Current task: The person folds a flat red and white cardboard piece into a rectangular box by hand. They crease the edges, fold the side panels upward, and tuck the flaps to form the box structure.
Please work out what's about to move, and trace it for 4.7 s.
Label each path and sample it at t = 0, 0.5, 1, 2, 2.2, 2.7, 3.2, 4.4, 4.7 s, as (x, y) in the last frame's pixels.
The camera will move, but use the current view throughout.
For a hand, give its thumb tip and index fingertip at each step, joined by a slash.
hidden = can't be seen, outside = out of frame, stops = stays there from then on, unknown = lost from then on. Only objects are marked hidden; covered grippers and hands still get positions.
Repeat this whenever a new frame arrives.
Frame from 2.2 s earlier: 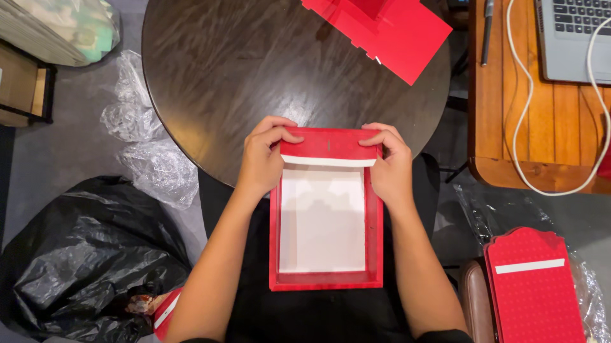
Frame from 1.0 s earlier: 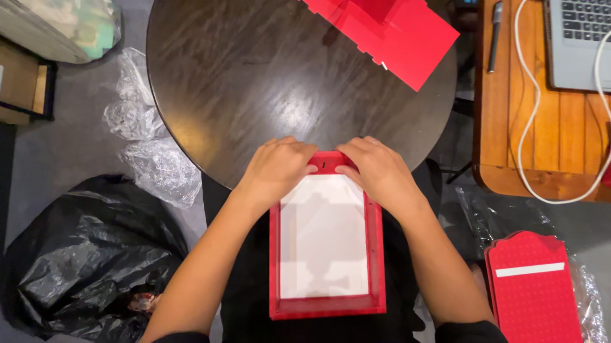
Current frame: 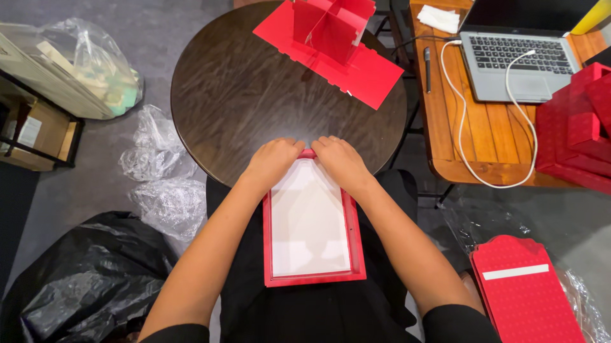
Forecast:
red cardboard box with white interior: (311, 219) (317, 224) (329, 183) (349, 212) (352, 218) (367, 224) (355, 216) (344, 213) (346, 214)
left hand: (292, 154)/(295, 152) (277, 161)/(284, 157) (281, 148)/(276, 143) (281, 200)/(274, 159) (288, 206)/(285, 169) (302, 214)/(303, 178) (297, 183)/(293, 167) stops
right hand: (319, 158)/(319, 154) (331, 158)/(323, 153) (326, 138)/(325, 115) (374, 211)/(377, 183) (398, 211)/(393, 182) (351, 214)/(341, 193) (320, 207)/(316, 182) (322, 191)/(315, 170) (333, 181)/(322, 174)

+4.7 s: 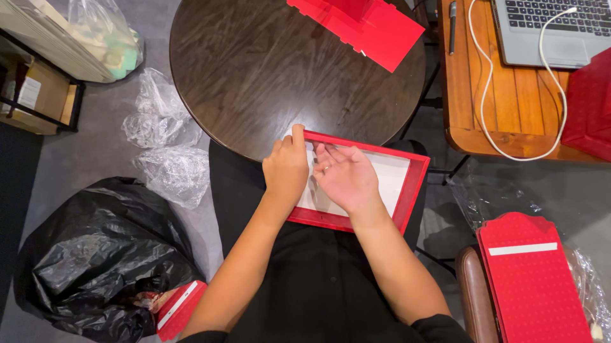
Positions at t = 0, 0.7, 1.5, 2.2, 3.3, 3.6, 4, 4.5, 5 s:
red cardboard box with white interior: (353, 184) (353, 185) (352, 187) (346, 186) (377, 155) (381, 121) (379, 129) (378, 136) (373, 128)
left hand: (301, 148)/(299, 129) (299, 149)/(298, 127) (302, 146)/(297, 128) (299, 166)/(295, 140) (295, 179)/(294, 154) (304, 141)/(301, 110) (301, 144)/(298, 121) (299, 140)/(297, 133) (301, 144)/(298, 134)
right hand: (341, 150)/(330, 142) (344, 151)/(325, 143) (314, 153)/(310, 144) (323, 166)/(319, 147) (313, 215)/(317, 179) (323, 167)/(321, 143) (310, 172)/(315, 139) (302, 171)/(312, 142) (305, 176)/(313, 146)

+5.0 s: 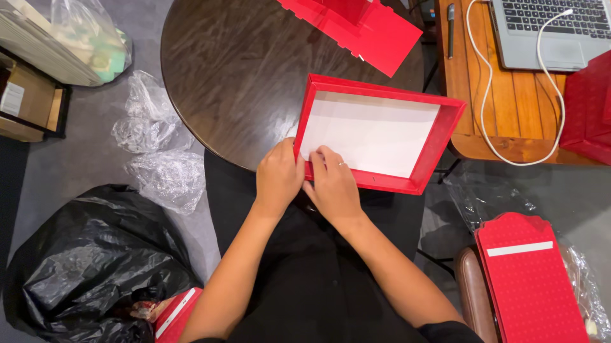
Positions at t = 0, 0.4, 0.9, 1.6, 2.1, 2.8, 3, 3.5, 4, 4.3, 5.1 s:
red cardboard box with white interior: (372, 134) (373, 135) (376, 137) (374, 136) (374, 133) (379, 126) (381, 125) (372, 134) (356, 156) (350, 159) (306, 148)
red cardboard divider insert: (342, 9) (342, 9) (342, 9) (342, 9) (342, 9) (342, 9) (342, 9) (342, 9) (342, 9) (342, 9) outside
left hand: (300, 152)/(297, 142) (299, 153)/(296, 141) (299, 149)/(295, 140) (299, 151)/(294, 141) (298, 153)/(293, 142) (292, 153)/(289, 141) (299, 162)/(292, 145) (298, 172)/(298, 154) (263, 194)/(269, 159) (259, 178)/(270, 158) (245, 164)/(231, 140)
right hand: (305, 184)/(312, 154) (308, 184)/(313, 157) (304, 179)/(310, 157) (304, 182)/(311, 155) (301, 181)/(308, 155) (301, 185)/(302, 165) (306, 185)/(305, 164) (305, 203)/(300, 184) (421, 173)/(428, 144) (410, 184)/(412, 156) outside

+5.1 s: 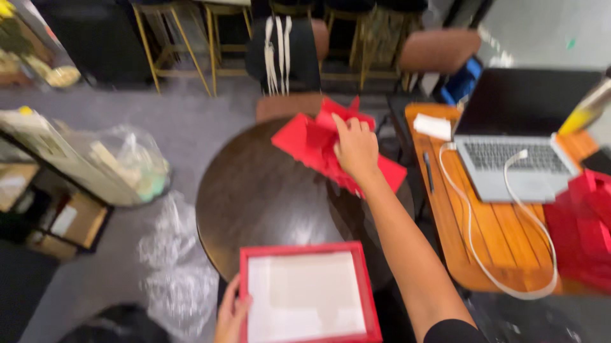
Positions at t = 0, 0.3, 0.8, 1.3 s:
red cardboard box with white interior: (305, 293) (319, 279) stops
red cardboard divider insert: (336, 135) (333, 146) (356, 271) (324, 278)
left hand: (255, 288)/(245, 262) (267, 284)/(249, 258) (294, 274)/(291, 250) (284, 268)/(287, 234)
right hand: (340, 145)/(337, 118) (351, 143)/(345, 125) (391, 286)/(398, 262) (380, 270)/(392, 225)

